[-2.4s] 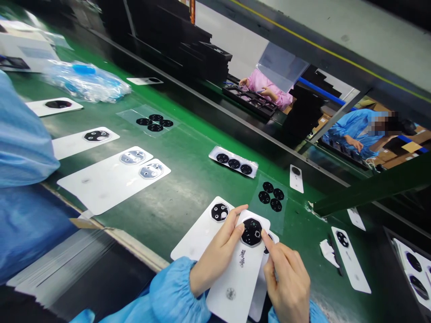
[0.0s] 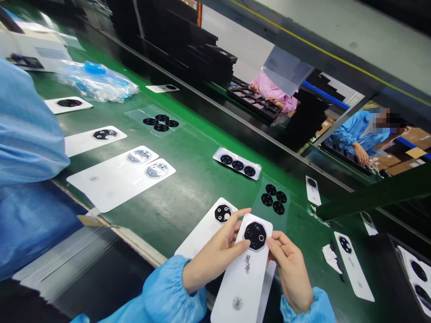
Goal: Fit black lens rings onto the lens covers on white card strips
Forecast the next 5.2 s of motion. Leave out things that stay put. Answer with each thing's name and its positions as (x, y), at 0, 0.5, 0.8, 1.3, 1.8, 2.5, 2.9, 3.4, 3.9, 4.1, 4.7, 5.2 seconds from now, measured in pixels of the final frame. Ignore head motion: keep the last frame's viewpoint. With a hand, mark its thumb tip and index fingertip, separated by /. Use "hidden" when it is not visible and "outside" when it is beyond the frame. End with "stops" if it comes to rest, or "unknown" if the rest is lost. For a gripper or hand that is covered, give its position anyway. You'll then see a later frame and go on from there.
white phone back cover: (242, 271) (248, 270) (251, 269) (250, 271) (251, 274) (256, 282) (254, 282) (301, 263) (298, 260) (294, 257) (288, 257) (289, 269)
left hand: (255, 240)/(252, 212) (257, 240)/(251, 213) (258, 241)/(251, 212) (258, 245)/(249, 210) (259, 252)/(254, 214) (259, 234)/(251, 239) (259, 240)/(252, 241) (278, 261)/(272, 252) (275, 251)/(269, 252) (268, 237)/(262, 244) (265, 235)/(253, 241) (269, 234)/(255, 241)
right hand: (268, 237)/(262, 239) (269, 237)/(263, 241) (270, 237)/(266, 244) (270, 239)/(264, 247) (266, 236)/(266, 247) (264, 236)/(265, 248) (263, 240)/(262, 250) (279, 239)/(268, 234) (277, 238)/(267, 232) (277, 237)/(268, 229) (274, 239)/(265, 233) (275, 231)/(270, 236)

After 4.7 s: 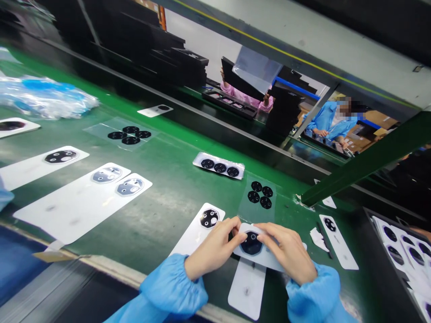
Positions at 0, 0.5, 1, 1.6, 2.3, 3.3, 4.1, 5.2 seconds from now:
white phone back cover: (197, 231) (197, 231) (197, 231) (197, 231) (194, 247) (225, 269) (223, 261) (212, 249)
black round lens ring: (265, 203) (265, 203) (265, 203) (265, 203) (265, 203) (265, 202) (264, 201) (259, 193)
left hand: (250, 232)/(239, 240) (252, 230)/(241, 240) (254, 219)/(242, 230) (256, 230)/(252, 228) (196, 228)/(214, 202) (240, 251)/(233, 208) (237, 243)/(233, 209) (229, 234)/(226, 208)
right hand: (260, 234)/(251, 230) (258, 226)/(256, 232) (261, 224)/(259, 230) (262, 225)/(262, 232) unknown

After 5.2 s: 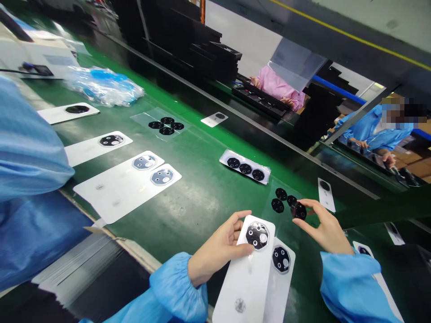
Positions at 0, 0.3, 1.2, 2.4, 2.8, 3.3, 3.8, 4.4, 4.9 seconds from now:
white phone back cover: (246, 272) (245, 274) (245, 288) (251, 273) (250, 272) (252, 273) (252, 272) stops
black round lens ring: (298, 211) (275, 276) (268, 282) (312, 235) (309, 235) (311, 237) (306, 240) (269, 241) (268, 240)
left hand: (257, 250)/(252, 215) (259, 257)/(260, 217) (261, 268)/(269, 224) (262, 248)/(258, 214) (261, 248)/(258, 214) (263, 252)/(260, 215) (262, 250)/(260, 216) (258, 245)/(261, 217) (258, 246)/(262, 218)
right hand: (296, 221)/(298, 206) (280, 286)/(268, 265) (275, 289)/(263, 270) (312, 242)/(304, 225) (309, 244)/(303, 226) (310, 246)/(304, 228) (301, 248)/(300, 230) (270, 253)/(271, 233) (268, 252)/(269, 232)

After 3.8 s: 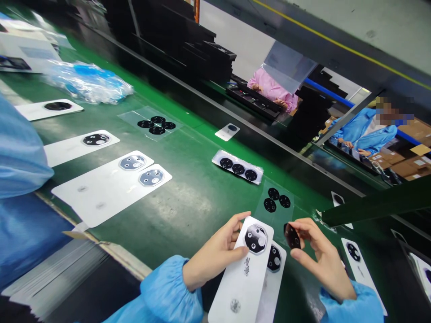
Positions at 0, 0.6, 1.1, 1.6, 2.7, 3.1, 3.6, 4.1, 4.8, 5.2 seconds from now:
white phone back cover: (242, 272) (245, 273) (243, 272) (243, 272) (232, 275) (232, 276) (231, 275) (231, 275) (231, 275) (234, 277)
black round lens ring: (292, 237) (257, 240) (256, 239) (256, 238) (251, 242) (248, 239) (246, 240) (246, 240) (245, 239) (249, 240)
left hand: (253, 249)/(252, 216) (248, 245)/(253, 217) (249, 246)/(253, 218) (250, 245)/(254, 217) (246, 232)/(250, 219) (245, 228)/(248, 217) (243, 229)/(246, 216) (243, 229)/(246, 215) (242, 227)/(245, 214) (246, 228)/(247, 216)
right hand: (291, 246)/(290, 228) (261, 252)/(261, 232) (259, 252)/(260, 231) (259, 250)/(260, 230) (248, 248)/(253, 232) (260, 257)/(260, 236) (263, 263)/(260, 239) (263, 263)/(261, 238) (270, 253)/(273, 232) (262, 246)/(256, 255)

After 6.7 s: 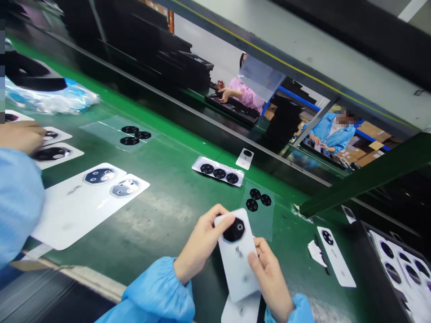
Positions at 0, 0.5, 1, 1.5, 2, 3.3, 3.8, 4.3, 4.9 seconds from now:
white phone back cover: (238, 255) (301, 187) (296, 185) (292, 190) stops
white phone back cover: (241, 309) (241, 309) (246, 285) (240, 279) (229, 274) (225, 270) stops
black round lens ring: (234, 229) (303, 178) (297, 180) (291, 186) stops
black round lens ring: (252, 205) (252, 205) (252, 205) (251, 207) (250, 207) (252, 207) (252, 208) (260, 208) (247, 235)
left hand: (237, 216)/(228, 226) (252, 276)/(260, 240) (248, 283)/(264, 237) (240, 265)/(240, 218) (236, 256)/(233, 218) (234, 250)/(231, 216) (233, 251)/(231, 217) (231, 244)/(230, 216) (229, 244)/(232, 217)
right hand: (248, 253)/(245, 256) (301, 188)/(298, 187) (291, 186)/(293, 181) (250, 217)/(253, 204) (248, 213)/(253, 203) (251, 214)/(249, 200) (250, 214)/(253, 203) (260, 216)/(261, 202) (252, 247)/(250, 227)

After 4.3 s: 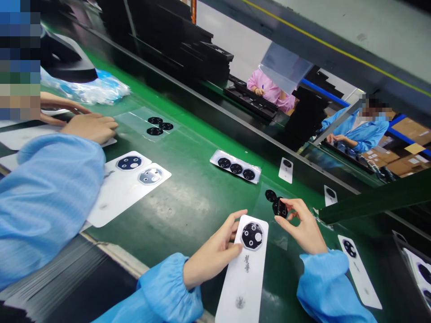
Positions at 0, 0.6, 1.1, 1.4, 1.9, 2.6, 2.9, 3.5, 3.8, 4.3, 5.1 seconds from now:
white phone back cover: (244, 270) (243, 272) (243, 272) (244, 274) (244, 274) (244, 275) (245, 275) (240, 274) (234, 276) stops
black round lens ring: (280, 209) (267, 237) (266, 237) (255, 240) (253, 239) (253, 240) (253, 240) (252, 241) (250, 242) (249, 242) (242, 236)
left hand: (249, 244)/(248, 213) (248, 243)/(249, 214) (248, 243)/(250, 214) (249, 245)/(251, 216) (247, 247)/(251, 216) (248, 246)/(251, 216) (249, 245)/(252, 216) (242, 244)/(247, 215) (239, 241)/(246, 216) (245, 236)/(247, 213) (242, 234)/(242, 212)
right hand: (278, 216)/(280, 202) (270, 249)/(269, 228) (270, 248)/(270, 230) (262, 251)/(261, 232) (259, 250)/(256, 230) (258, 250)/(257, 232) (259, 250)/(257, 231) (257, 247)/(256, 235) (252, 248)/(255, 239) (249, 246)/(253, 233) (255, 250)/(255, 234)

